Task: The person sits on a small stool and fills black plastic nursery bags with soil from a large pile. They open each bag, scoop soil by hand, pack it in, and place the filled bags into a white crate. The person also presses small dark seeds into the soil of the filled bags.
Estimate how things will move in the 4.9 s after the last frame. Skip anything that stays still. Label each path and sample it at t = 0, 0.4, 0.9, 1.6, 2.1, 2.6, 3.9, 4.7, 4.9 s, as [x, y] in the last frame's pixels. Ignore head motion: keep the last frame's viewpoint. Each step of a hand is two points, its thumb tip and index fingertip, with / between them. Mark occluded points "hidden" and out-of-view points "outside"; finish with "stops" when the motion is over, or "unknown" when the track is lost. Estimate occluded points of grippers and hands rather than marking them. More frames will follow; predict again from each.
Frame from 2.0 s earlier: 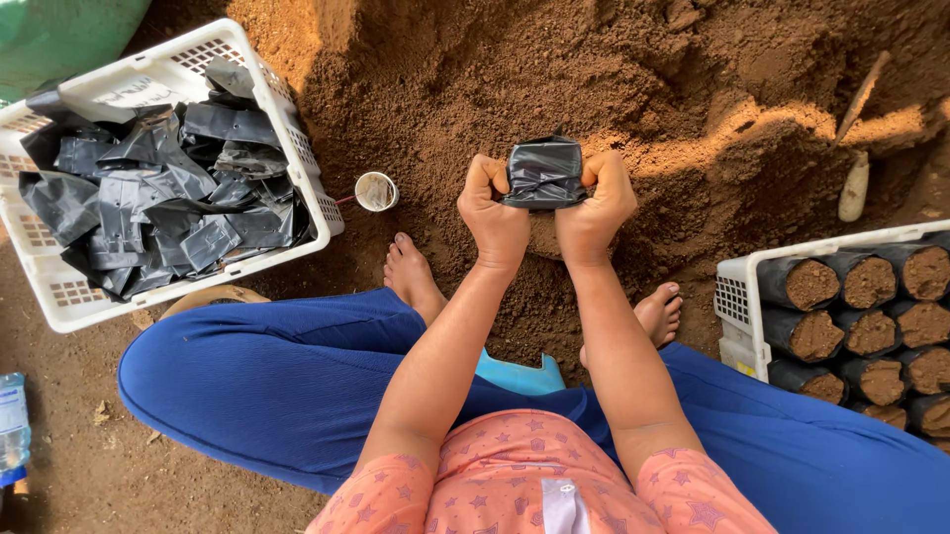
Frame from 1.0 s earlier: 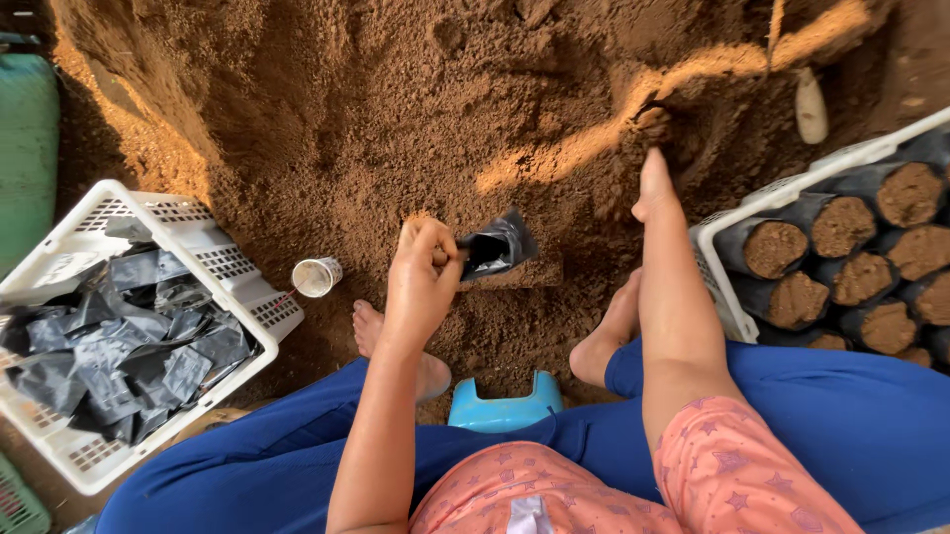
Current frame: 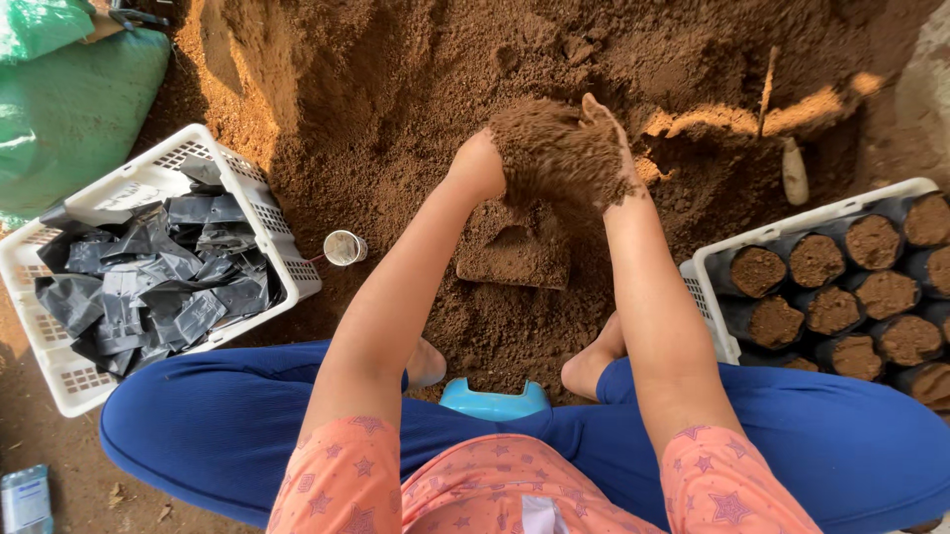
black plastic nursery bag: [519, 131] [520, 149] [499, 184] [507, 217] [511, 219] [498, 219] [508, 216] [510, 208] [507, 202]
left hand: [495, 169]/[495, 154] [504, 154]/[519, 128] [474, 166]/[505, 152] [480, 227]/[505, 196] [495, 219]/[508, 206] [479, 216]/[494, 195] [449, 195]/[512, 189] [444, 187]/[509, 173] [438, 189]/[504, 172]
right hand: [593, 89]/[570, 82] [546, 165]/[534, 149] [532, 188]/[534, 177] [547, 162]/[555, 147] [586, 159]/[578, 166] [506, 213]/[510, 219] [514, 225]/[519, 222] [524, 195]/[523, 190] [520, 215]/[523, 200]

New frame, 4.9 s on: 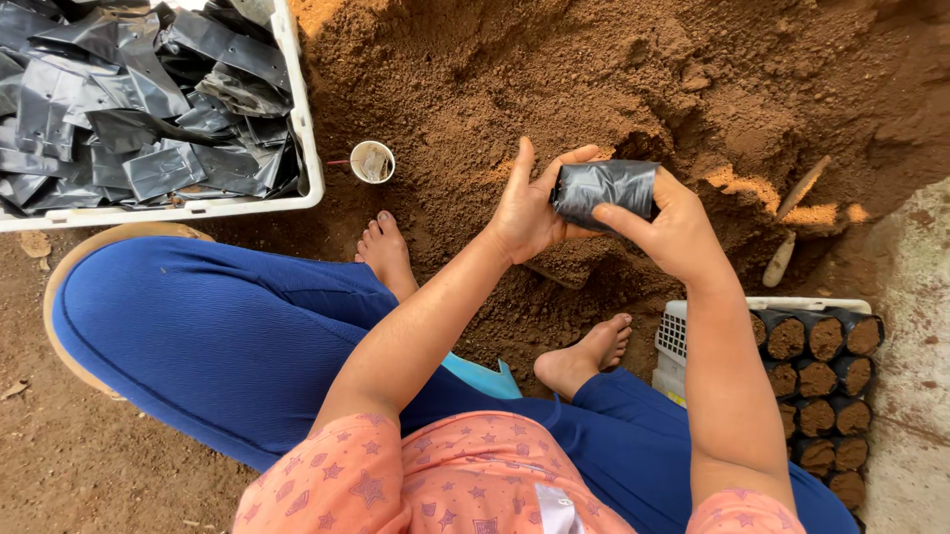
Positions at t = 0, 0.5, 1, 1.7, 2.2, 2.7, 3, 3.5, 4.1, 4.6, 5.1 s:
black plastic nursery bag: [606, 193] [568, 228] [597, 243] [597, 243] [583, 225] [584, 230] [587, 234] [583, 232] [578, 230] [571, 236] [585, 237]
left hand: [523, 141]/[598, 152] [503, 156]/[525, 163] [591, 106]/[571, 85] [593, 215]/[583, 210] [561, 230]/[539, 220] [560, 229]/[551, 215] [564, 234]/[568, 216] [560, 233]/[569, 206] [558, 226]/[546, 228] [558, 251]/[545, 272] [549, 228]/[528, 240]
right hand: [606, 210]/[608, 193] [546, 248]/[561, 247] [675, 153]/[695, 136] [700, 176]/[666, 167] [683, 177]/[658, 183] [640, 233]/[626, 219] [591, 276]/[594, 268] [588, 272]/[596, 250] [563, 285]/[566, 247] [579, 291]/[577, 252] [595, 256]/[597, 258]

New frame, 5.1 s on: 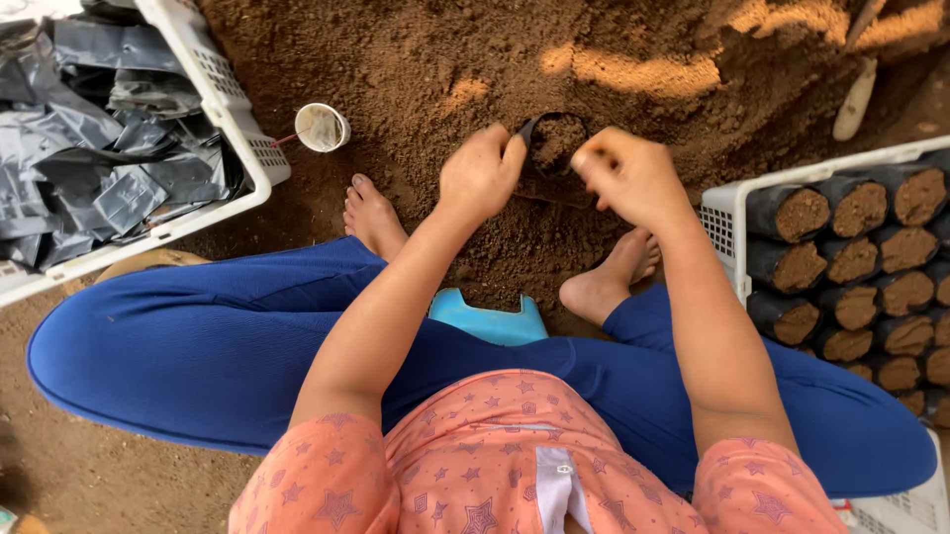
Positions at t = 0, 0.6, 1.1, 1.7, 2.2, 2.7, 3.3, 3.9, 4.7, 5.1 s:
black plastic nursery bag: [555, 148] [577, 137] [587, 136] [587, 136] [587, 136] [565, 158] [573, 149] [552, 157] [537, 175] [539, 166]
left hand: [524, 146]/[508, 164] [536, 131]/[520, 145] [518, 126]/[505, 143] [551, 164]/[567, 130] [504, 114]/[505, 81] [525, 151]/[505, 154] [516, 149]/[507, 154] [514, 143]/[501, 152] [492, 91]/[519, 115] [496, 96]/[500, 118]
right hand: [580, 164]/[587, 165] [599, 142]/[607, 175] [618, 91]/[618, 106] [648, 60]/[622, 66] [580, 119]/[582, 154] [583, 143]/[591, 161] [583, 152]/[589, 172] [572, 141]/[568, 148] [617, 79]/[517, 78] [650, 46]/[619, 125]

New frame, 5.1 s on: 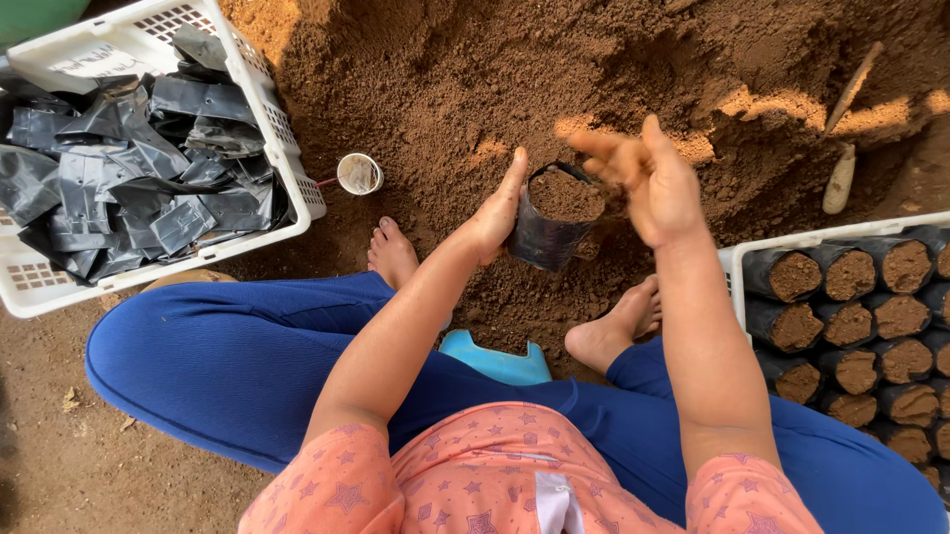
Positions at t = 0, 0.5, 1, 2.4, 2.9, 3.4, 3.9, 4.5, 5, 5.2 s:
black plastic nursery bag: [557, 215] [655, 184] outside [767, 441] [827, 492] [827, 492] [827, 492] hidden hidden hidden
left hand: [519, 155]/[521, 173] [591, 108]/[621, 134] [714, 115]/[685, 109] [575, 176]/[549, 172] [569, 183]/[541, 194] [546, 187]/[545, 199] [534, 176]/[511, 176] [536, 68]/[532, 105] [131, 156]/[84, 117] [130, 186]/[126, 178]
right hand: [654, 118]/[629, 181] [621, 225]/[642, 113] outside [715, 440]/[753, 415] [769, 441]/[765, 428] [764, 414]/[723, 402] [743, 401]/[780, 408] outside/[930, 306] [489, 225]/[471, 208] [394, 259]/[380, 247]

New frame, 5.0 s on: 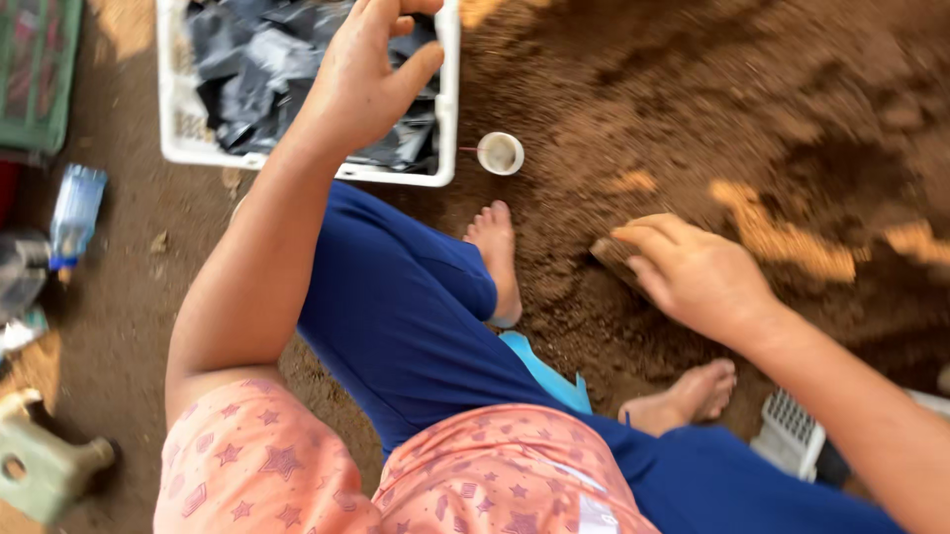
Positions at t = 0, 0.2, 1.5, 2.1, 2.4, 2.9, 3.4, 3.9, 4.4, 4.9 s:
crumpled gray-black nursery bag: hidden hidden [494, 38] [494, 38] [494, 38] [494, 38] [494, 38] [494, 38] [518, 45] [714, 160]
flat folded black nursery bag: hidden hidden [474, 50] [439, 59] [439, 59] [439, 59] [439, 59] [439, 59] [439, 59] hidden
flat folded black nursery bag: hidden hidden hidden hidden hidden [404, 103] [384, 117] [384, 117] hidden hidden
left hand: [440, 57]/[435, 15] [389, 74]/[386, 67] [401, 130]/[408, 132] [396, 131]/[392, 120] [397, 136]/[391, 124] [416, 139]/[413, 142] [445, 158]/[426, 171] [430, 146]/[411, 123] [431, 127]/[424, 107] [695, 149]/[712, 96]
right hand: [631, 266]/[624, 245] [527, 246]/[522, 230] [526, 95]/[527, 86] [482, 154]/[483, 141] [492, 169]/[492, 149] [505, 90]/[487, 103] [481, 103]/[488, 52] [468, 122]/[464, 103] [562, 51]/[561, 39] [809, 152]/[811, 134]

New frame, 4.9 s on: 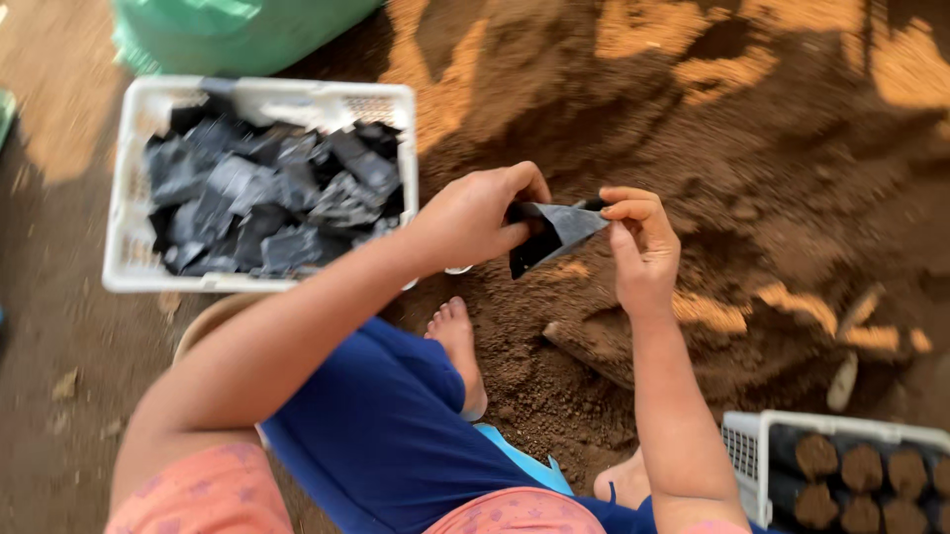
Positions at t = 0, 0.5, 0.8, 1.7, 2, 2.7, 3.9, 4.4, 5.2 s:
crumpled gray-black nursery bag: [554, 234] [755, 286] [714, 298] [668, 291] [685, 285] [661, 298] [679, 304] [649, 253] [642, 276]
left hand: [538, 231]/[541, 192] [714, 290]/[710, 287] [691, 299]/[689, 283] [648, 280]/[646, 282] [672, 294]/[668, 269] [648, 287]/[635, 282] [657, 296]/[681, 300] [618, 257]/[636, 240] [619, 283]/[649, 253]
right hand: [613, 221]/[610, 210] [762, 297]/[793, 312] [730, 295]/[776, 309] [681, 303]/[702, 314] [682, 292]/[691, 295] [678, 312]/[694, 326] [727, 343]/[690, 316] [766, 277]/[721, 257] [644, 282]/[688, 254]

